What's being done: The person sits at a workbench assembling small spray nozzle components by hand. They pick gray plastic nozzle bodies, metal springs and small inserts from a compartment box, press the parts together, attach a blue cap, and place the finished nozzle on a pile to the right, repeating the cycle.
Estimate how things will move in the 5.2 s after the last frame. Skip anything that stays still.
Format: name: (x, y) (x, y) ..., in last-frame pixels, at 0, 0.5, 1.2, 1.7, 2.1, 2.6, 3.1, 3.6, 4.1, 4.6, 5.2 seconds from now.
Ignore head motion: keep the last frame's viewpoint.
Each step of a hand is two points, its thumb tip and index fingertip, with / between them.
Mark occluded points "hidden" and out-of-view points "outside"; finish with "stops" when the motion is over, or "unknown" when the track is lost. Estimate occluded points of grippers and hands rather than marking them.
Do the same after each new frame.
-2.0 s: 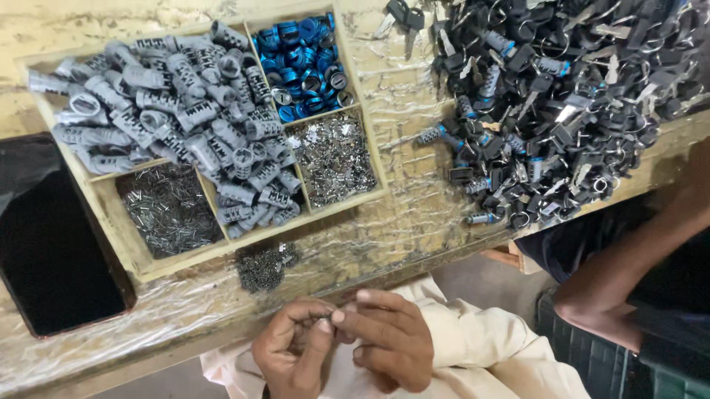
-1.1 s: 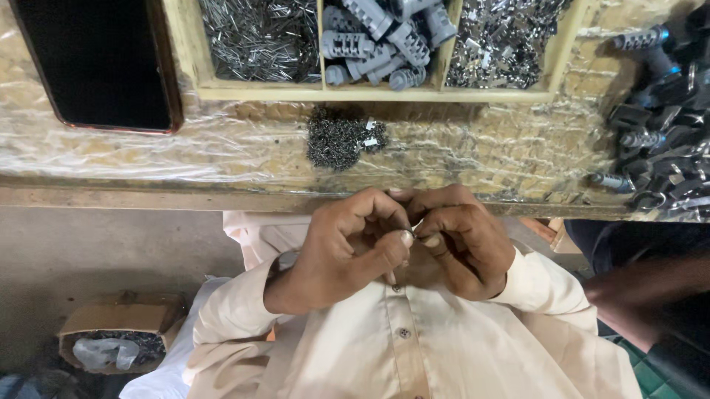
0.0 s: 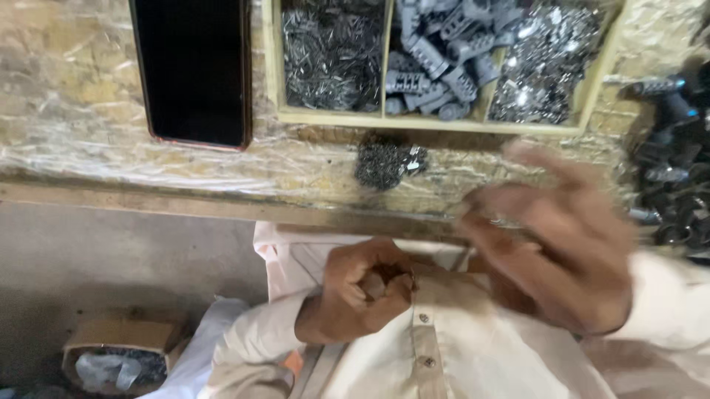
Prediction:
small metal shutter plate: (414, 279) (431, 250) (432, 246) (442, 245) (447, 249) (448, 260) (456, 260) (441, 240) (433, 258) (434, 269) hidden
thin steel pin: hidden hidden (434, 247) (444, 247) (448, 250) (449, 262) (459, 260) (444, 239) hidden hidden hidden
gray slotted plastic body: hidden hidden hidden hidden hidden hidden hidden hidden (471, 225) (444, 278) (443, 279)
left hand: (415, 270)/(412, 261) (419, 256)/(418, 243) (420, 243)/(421, 238) (435, 244)/(433, 239) (432, 252)/(429, 245) (436, 262)/(439, 255) (449, 262)/(448, 251) (435, 250)/(435, 241) (435, 263)/(438, 251) (424, 277)/(422, 271) (426, 278)/(418, 268)
right hand: (429, 230)/(430, 214) (417, 131)/(386, 81) (459, 249)/(466, 246) (462, 247)/(467, 243) (462, 255)/(466, 249) (468, 269)/(472, 265) (459, 255)/(471, 243) (486, 155)/(500, 137) (445, 213)/(437, 173) (453, 277)/(455, 251) (476, 278)/(466, 257)

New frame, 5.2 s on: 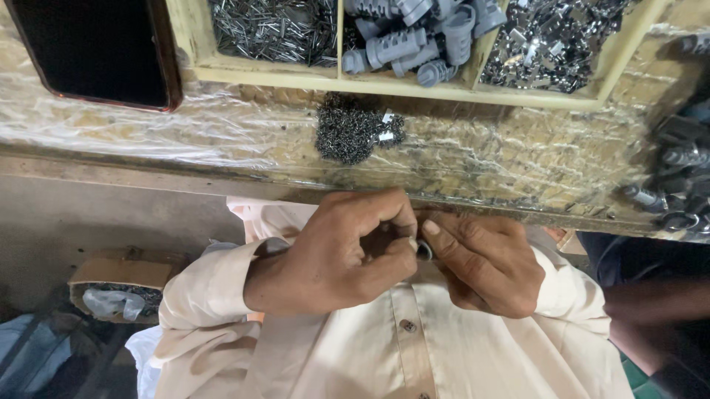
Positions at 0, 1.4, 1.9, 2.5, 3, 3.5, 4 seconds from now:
gray slotted plastic body: (423, 250) (410, 218) (406, 205) (387, 257) (413, 257) (410, 245) (407, 233)
blue cap: hidden outside (438, 215) (393, 253) (420, 251) (400, 244) (412, 234)
black-headed keys on ring: hidden hidden hidden hidden hidden outside (427, 234)
left hand: (403, 253)/(395, 240) (400, 229)/(400, 231) (400, 217)/(394, 218) (388, 246)/(371, 191) (416, 265)/(427, 248) (411, 243)/(424, 218) (404, 231)/(419, 210)
right hand: (460, 247)/(451, 228) (680, 27)/outside (460, 224)/(470, 196) (429, 260)/(417, 242) (450, 264)/(472, 259) (595, 202)/(600, 160) (456, 257)/(449, 245)

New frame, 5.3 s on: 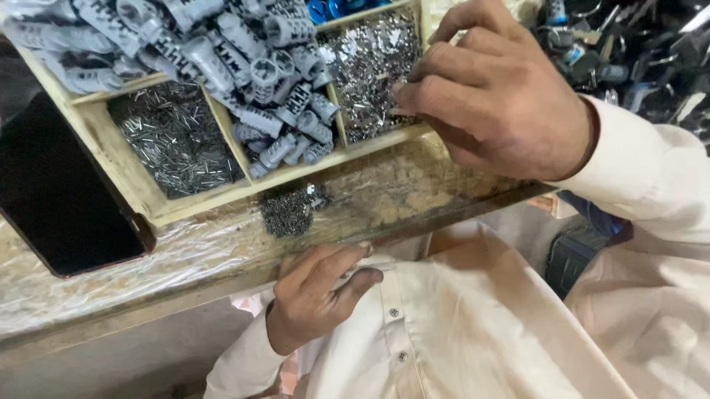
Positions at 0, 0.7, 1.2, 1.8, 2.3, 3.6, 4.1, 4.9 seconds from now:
small metal shutter plate: (395, 102) (353, 295) (312, 330) (347, 290) (381, 276) (368, 255) (342, 266) (385, 263)
thin steel pin: hidden hidden hidden hidden hidden hidden (343, 271) (390, 263)
left hand: (379, 273)/(359, 250) (336, 302)/(352, 295) (308, 320)/(325, 321) (345, 285)/(342, 278) (380, 284)/(372, 274) (366, 259)/(359, 252) (334, 272)/(338, 267) (377, 268)/(374, 258)
right hand: (439, 123)/(411, 109) (403, 266)/(382, 231) (418, 227)/(427, 190) (384, 212)/(382, 204) (413, 270)/(410, 264) (318, 161)/(286, 141) (330, 274)/(335, 254) (407, 255)/(412, 250)

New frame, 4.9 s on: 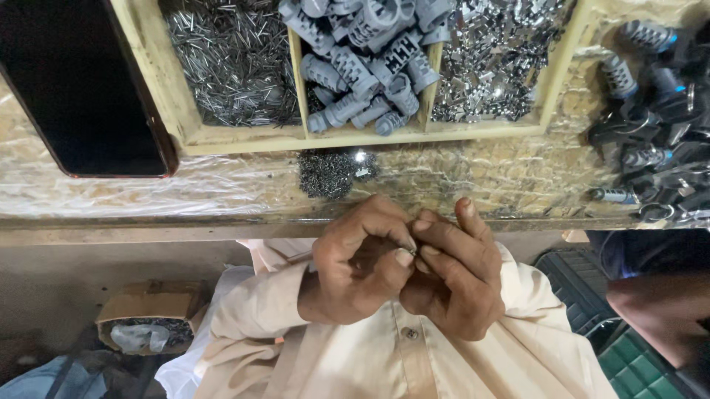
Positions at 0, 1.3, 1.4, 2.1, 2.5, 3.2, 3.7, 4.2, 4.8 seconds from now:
small metal shutter plate: (414, 252) (394, 248) (398, 242) (396, 284) (410, 272) hidden hidden hidden hidden
thin steel pin: (417, 252) (397, 247) (400, 241) (399, 284) hidden hidden hidden hidden hidden
gray slotted plastic body: hidden hidden hidden (423, 271) (426, 278) (423, 261) (420, 246) (396, 237) (404, 238)
blue cap: hidden hidden hidden hidden hidden hidden hidden (424, 254) (415, 233)
left hand: (405, 255)/(403, 243) (389, 248)/(389, 237) (388, 244)/(387, 232) (394, 282)/(396, 273) (398, 278)/(392, 269) (421, 289)/(422, 260) (415, 257)/(406, 252) (380, 233)/(372, 233) (389, 239)/(387, 222)
right hand: (437, 248)/(446, 246) (444, 203)/(475, 176) (467, 169)/(468, 155) (434, 278)/(428, 263) (443, 272)/(430, 252) (419, 282)/(437, 292) outside (467, 254)/(432, 239) (432, 243)/(443, 218)

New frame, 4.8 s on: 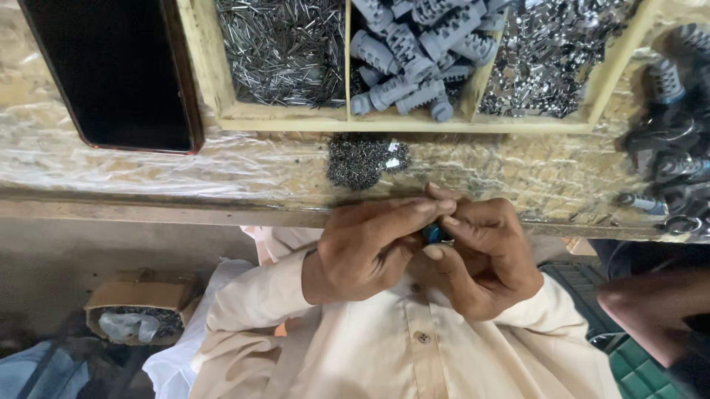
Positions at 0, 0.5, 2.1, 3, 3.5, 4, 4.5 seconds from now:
gray slotted plastic body: (423, 236) (439, 292) hidden hidden hidden hidden hidden
blue cap: (433, 233) (462, 304) hidden hidden hidden hidden hidden
black-headed keys on ring: (447, 241) (478, 307) hidden hidden hidden hidden hidden
small metal shutter plate: hidden hidden hidden (540, 79) (465, 182) (403, 267) (393, 247)
left hand: (406, 237)/(408, 219) (442, 321)/(456, 290) (439, 277)/(393, 153) (441, 269)/(435, 225) (440, 297)/(443, 259) (406, 267)/(408, 257) (352, 208)/(422, 193)
right hand: (447, 245)/(462, 219) (436, 302)/(448, 293) (643, 121)/outside (567, 104)/(569, 87) (473, 269)/(472, 261) (458, 273)/(464, 253) (428, 282)/(433, 267)

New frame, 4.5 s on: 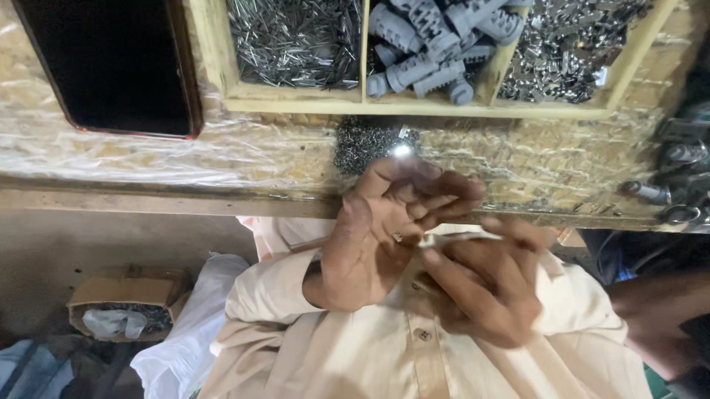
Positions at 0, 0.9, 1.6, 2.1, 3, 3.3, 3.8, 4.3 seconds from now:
small metal shutter plate: (398, 238) (394, 297) (405, 258) (419, 252) (438, 252) (422, 262) (440, 212) (438, 186)
left hand: (356, 198)/(426, 183) (402, 301)/(397, 284) (393, 257)/(399, 251) (409, 255)/(414, 245) (432, 255)/(429, 245) (414, 258)/(409, 250) (439, 219)/(436, 203) (437, 196)/(432, 181)
right hand: (428, 274)/(436, 258) (460, 163)/(462, 125) (493, 185)/(499, 172) (467, 165)/(473, 149) (471, 258)/(469, 248) (431, 267)/(413, 243) (436, 90)/(401, 56) (420, 35)/(385, 6)

